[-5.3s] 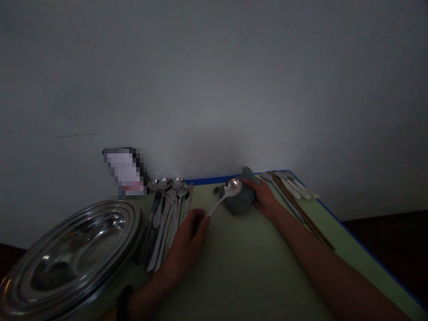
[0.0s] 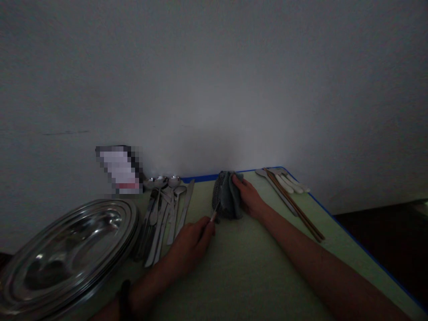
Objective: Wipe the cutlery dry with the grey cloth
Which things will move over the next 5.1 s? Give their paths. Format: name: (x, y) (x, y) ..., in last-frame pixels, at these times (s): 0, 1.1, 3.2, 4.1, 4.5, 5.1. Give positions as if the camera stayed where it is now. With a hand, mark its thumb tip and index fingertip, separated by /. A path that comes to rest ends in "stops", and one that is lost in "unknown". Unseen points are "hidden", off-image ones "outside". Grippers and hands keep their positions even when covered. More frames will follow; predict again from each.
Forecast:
grey cloth: (227, 195) (228, 202) (228, 195) (216, 196) (220, 198) (221, 196)
left hand: (214, 224)/(213, 238) (214, 227)/(211, 241) (217, 231)/(215, 239) (213, 225)/(214, 228) (216, 232)/(215, 235) (215, 231)/(216, 237)
right hand: (232, 177)/(227, 178) (223, 191)/(220, 186) (228, 181)/(225, 187) (216, 188)/(215, 183) (219, 189)/(218, 184) (228, 178)/(219, 182)

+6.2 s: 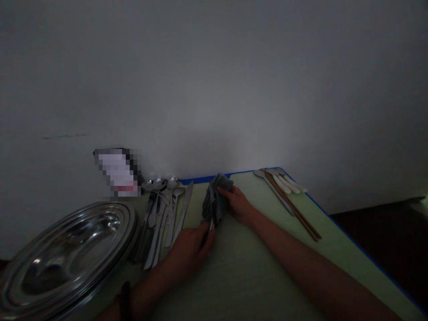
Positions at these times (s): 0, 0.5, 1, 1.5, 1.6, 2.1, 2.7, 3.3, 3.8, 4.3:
grey cloth: (216, 197) (218, 195) (218, 199) (221, 204) (220, 203) (219, 197) (216, 200) (225, 206) stops
right hand: (217, 189)/(215, 186) (221, 182)/(215, 186) (217, 187)/(214, 187) (218, 194)/(216, 184) (217, 193)/(217, 184) (222, 182)/(215, 187) (217, 189)/(214, 190) (225, 200)/(217, 189) (216, 187)/(212, 191) (221, 200)/(213, 190)

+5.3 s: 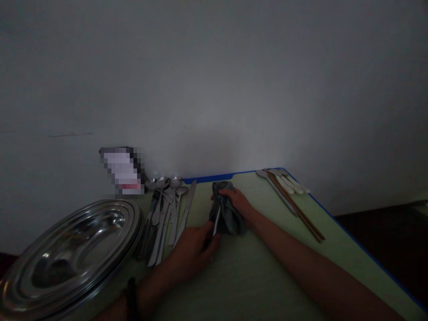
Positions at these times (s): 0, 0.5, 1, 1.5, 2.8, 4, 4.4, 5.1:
grey cloth: (227, 210) (228, 209) (224, 208) (220, 196) (220, 197) (220, 203) (224, 205) (221, 198)
left hand: (219, 235)/(215, 243) (218, 236)/(215, 243) (218, 232)/(216, 238) (217, 232)/(217, 235) (216, 230)/(216, 230) (217, 231)/(216, 228) (217, 230)/(216, 232) (222, 239)/(217, 241)
right hand: (219, 191)/(215, 193) (220, 191)/(216, 193) (222, 195)/(214, 191) (224, 182)/(220, 184) (225, 182)/(221, 184) (222, 183)/(218, 186) (220, 195)/(217, 185) (227, 179)/(222, 183)

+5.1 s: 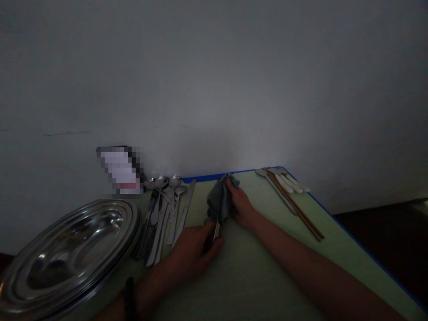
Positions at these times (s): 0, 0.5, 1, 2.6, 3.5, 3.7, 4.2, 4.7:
grey cloth: (220, 198) (222, 198) (222, 203) (222, 202) (219, 172) (217, 175) (213, 169) (218, 170)
metal spoon: (218, 223) (221, 220) (220, 211) (215, 212) (202, 185) (203, 192) (199, 181) (200, 180)
left hand: (221, 239)/(216, 241) (223, 247)/(222, 248) (220, 237)/(217, 243) (212, 237)/(215, 239) (193, 195)/(200, 198) (196, 202)/(198, 211) (184, 199)/(191, 206) (183, 195)/(188, 204)
right hand: (226, 179)/(222, 182) (230, 177)/(224, 181) (217, 187)/(215, 187) (222, 181)/(217, 184) (231, 149)/(219, 154) (234, 152)/(220, 159) (221, 147)/(212, 153) (216, 151)/(216, 152)

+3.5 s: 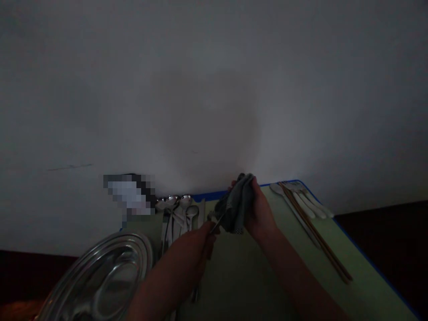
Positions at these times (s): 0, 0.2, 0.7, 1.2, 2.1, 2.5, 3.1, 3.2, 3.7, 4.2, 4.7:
grey cloth: (236, 203) (234, 205) (231, 209) (237, 208) (231, 208) (245, 213) (225, 208) (224, 209) (249, 217) (241, 206) (226, 209)
metal spoon: (219, 221) (220, 227) (216, 218) (217, 220) (211, 224) (214, 217) (220, 212) (220, 208) (217, 217) (219, 220) (223, 211)
left hand: (211, 239)/(217, 237) (214, 243)/(216, 251) (203, 247)/(209, 249) (202, 247)/(207, 250) (206, 238)/(214, 240) (193, 236)/(202, 228) (207, 232)/(216, 229) (206, 230)/(217, 225) (195, 233)/(203, 232) (205, 235)/(211, 232) (209, 229)/(220, 226)
right hand: (250, 178)/(235, 181) (253, 180)/(236, 184) (240, 184)/(229, 184) (235, 187)/(233, 182) (236, 185)/(230, 188) (236, 194)/(235, 187) (240, 182)/(226, 184) (236, 183)/(224, 183) (241, 199)/(231, 192) (250, 181)/(234, 186) (239, 184)/(223, 190)

